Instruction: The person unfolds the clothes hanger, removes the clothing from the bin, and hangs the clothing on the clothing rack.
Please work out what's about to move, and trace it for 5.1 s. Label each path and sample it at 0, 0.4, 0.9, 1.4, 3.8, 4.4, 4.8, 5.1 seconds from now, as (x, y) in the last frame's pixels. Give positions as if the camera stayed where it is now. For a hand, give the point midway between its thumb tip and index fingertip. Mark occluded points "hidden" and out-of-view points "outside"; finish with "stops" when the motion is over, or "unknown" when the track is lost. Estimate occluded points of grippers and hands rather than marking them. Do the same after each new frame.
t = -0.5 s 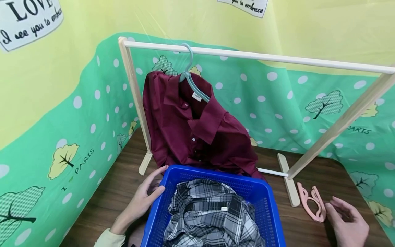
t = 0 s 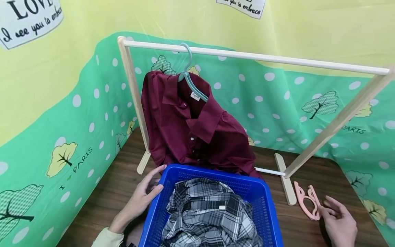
pink folding clothes hanger: (307, 202) (307, 202) (308, 202) (309, 206) (329, 199) (324, 193) (312, 191) (301, 191)
right hand: (331, 201) (331, 204) (331, 205) (334, 210) (347, 200) (343, 194) (332, 192) (321, 192)

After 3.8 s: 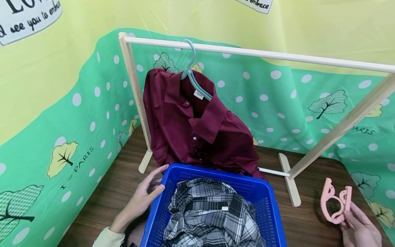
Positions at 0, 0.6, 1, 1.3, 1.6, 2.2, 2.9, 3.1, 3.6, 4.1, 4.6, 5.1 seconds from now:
pink folding clothes hanger: (335, 202) (330, 196) (318, 194) (306, 194) (292, 196) (261, 200) (232, 211) (227, 213) (224, 219) (224, 224) (227, 228) (227, 220)
right hand: (354, 203) (350, 198) (339, 195) (327, 195) (314, 197) (284, 197) (252, 207) (247, 207) (246, 211) (253, 215) (251, 215) (255, 205)

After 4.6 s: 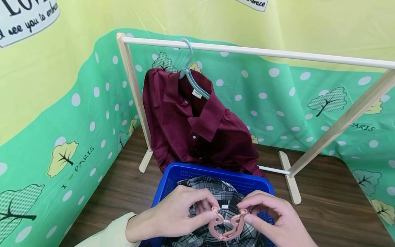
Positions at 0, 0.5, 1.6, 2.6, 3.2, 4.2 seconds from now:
pink folding clothes hanger: (226, 226) (226, 218) (226, 188) (227, 173) (225, 173) (223, 176)
left hand: (223, 215) (217, 200) (186, 171) (186, 180) (187, 184) (195, 189)
right hand: (250, 212) (254, 203) (283, 187) (287, 189) (283, 190) (282, 190)

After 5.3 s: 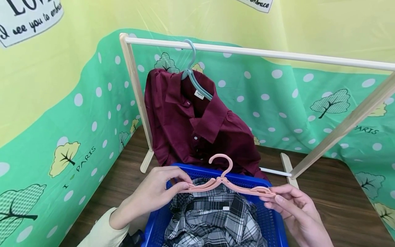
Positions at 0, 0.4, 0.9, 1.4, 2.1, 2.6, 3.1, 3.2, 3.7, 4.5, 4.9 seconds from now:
pink folding clothes hanger: (222, 180) (228, 178) (223, 184) (227, 183) (238, 177) (248, 171) (249, 169) (246, 169) (242, 171) (233, 174) (233, 174)
left hand: (196, 185) (188, 177) (194, 174) (185, 172) (166, 172) (167, 177) (170, 181) (171, 178) (178, 174) (186, 178) (185, 179)
right hand: (282, 194) (285, 193) (283, 196) (287, 195) (299, 192) (308, 190) (305, 189) (303, 189) (298, 190) (287, 194) (286, 193)

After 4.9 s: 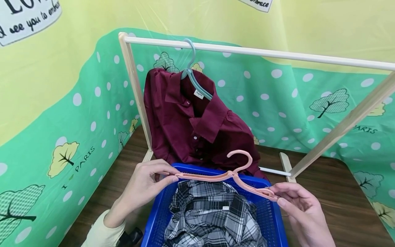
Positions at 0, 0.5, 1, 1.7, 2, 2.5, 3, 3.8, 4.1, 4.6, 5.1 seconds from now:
pink folding clothes hanger: (233, 174) (236, 178) (235, 178) (234, 179) (233, 181) (235, 188) (237, 194) (230, 179) (225, 173) (219, 166) (216, 159)
left hand: (185, 178) (187, 181) (188, 180) (186, 180) (185, 182) (187, 185) (188, 188) (182, 179) (177, 174) (171, 169) (166, 166)
right hand: (285, 192) (279, 195) (283, 192) (297, 190) (296, 188) (292, 188) (285, 188) (308, 184) (312, 181) (308, 178) (305, 179)

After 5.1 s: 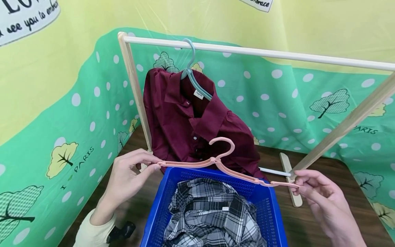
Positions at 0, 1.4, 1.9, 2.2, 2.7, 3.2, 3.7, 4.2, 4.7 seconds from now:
pink folding clothes hanger: (215, 160) (222, 163) (226, 166) (228, 167) (236, 177) (245, 183) (255, 187) (260, 193) (259, 190)
left hand: (166, 166) (172, 172) (176, 175) (177, 176) (182, 182) (192, 189) (197, 193) (202, 197) (201, 196)
right hand: (305, 180) (304, 185) (302, 191) (300, 190) (296, 193) (281, 194) (273, 193) (269, 197) (269, 196)

